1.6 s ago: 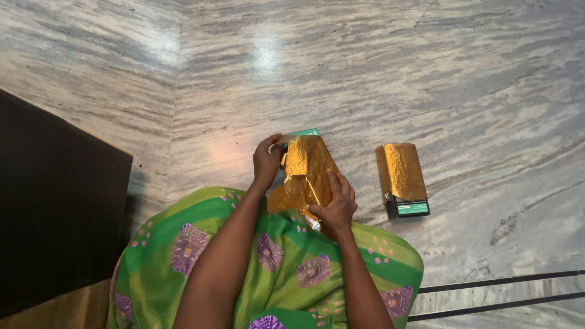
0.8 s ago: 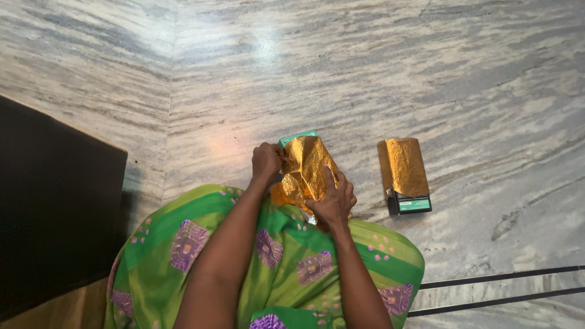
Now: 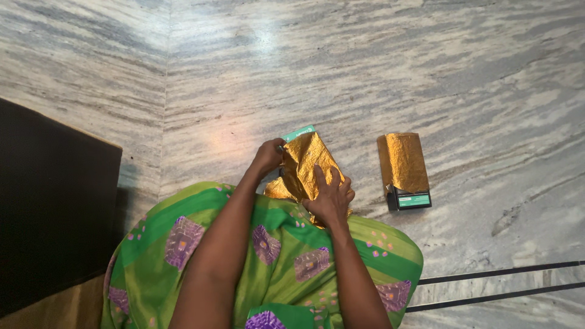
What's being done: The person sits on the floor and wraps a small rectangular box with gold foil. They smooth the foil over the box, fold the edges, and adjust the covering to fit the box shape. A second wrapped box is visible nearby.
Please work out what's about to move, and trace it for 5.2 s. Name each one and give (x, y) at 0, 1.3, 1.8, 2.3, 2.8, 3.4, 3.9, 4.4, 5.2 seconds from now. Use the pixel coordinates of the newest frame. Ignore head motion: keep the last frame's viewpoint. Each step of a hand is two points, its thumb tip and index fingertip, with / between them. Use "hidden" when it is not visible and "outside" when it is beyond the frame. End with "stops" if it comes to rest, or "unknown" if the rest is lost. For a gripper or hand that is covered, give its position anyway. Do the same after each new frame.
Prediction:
left hand: (281, 153)/(285, 143) (286, 160)/(292, 154) (293, 145)/(287, 147) (282, 149)/(278, 151) (276, 146)/(272, 140) (280, 159)/(282, 149) (302, 171)/(310, 153) (303, 180)/(283, 150) (308, 168)/(276, 148)

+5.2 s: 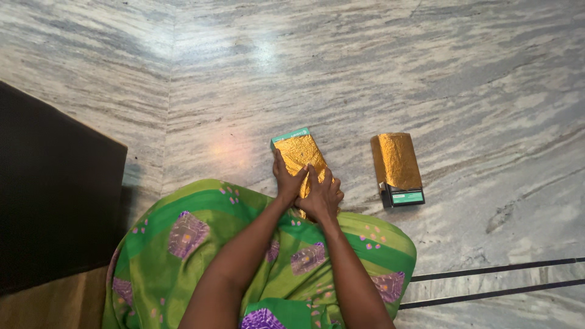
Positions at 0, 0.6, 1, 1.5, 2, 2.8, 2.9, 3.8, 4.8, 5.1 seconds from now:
teal and black box: (302, 166) (296, 160) (294, 154) (290, 149) (291, 151) (293, 155) (293, 156) (290, 154) (298, 153) (301, 153)
gold foil sheet: (303, 167) (298, 167) (298, 162) (297, 149) (306, 152) (304, 151) (301, 151) (292, 155) (299, 156) (302, 155)
left hand: (306, 169)/(275, 150) (293, 160)/(270, 142) (284, 152)/(263, 141) (280, 146)/(258, 139) (283, 148)/(259, 137) (285, 149)/(261, 137) (286, 151)/(262, 138) (283, 145)/(263, 134) (293, 163)/(273, 130) (291, 163)/(278, 132)
right hand: (294, 201)/(311, 166) (315, 173)/(331, 157) (324, 180)/(346, 160) (323, 184)/(332, 171) (349, 163)/(346, 167) (341, 126)/(340, 126) (319, 135)/(319, 139) (281, 199)/(273, 184) (285, 189)/(291, 171) (294, 180)/(295, 167)

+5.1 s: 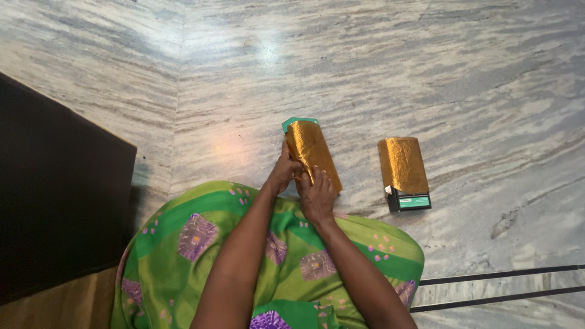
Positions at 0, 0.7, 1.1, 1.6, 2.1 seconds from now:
teal and black box: (311, 158) (309, 154) (306, 156) (297, 158) (296, 160)
gold foil sheet: (312, 160) (310, 156) (307, 158) (298, 160) (296, 161)
left hand: (301, 168)/(288, 136) (295, 165)/(293, 143) (287, 162)/(289, 153) (288, 165)/(281, 159) (279, 149)/(252, 142)
right hand: (303, 185)/(305, 173) (302, 192)/(306, 170) (298, 191)/(297, 173) (288, 194)/(286, 181) (308, 182)/(314, 163)

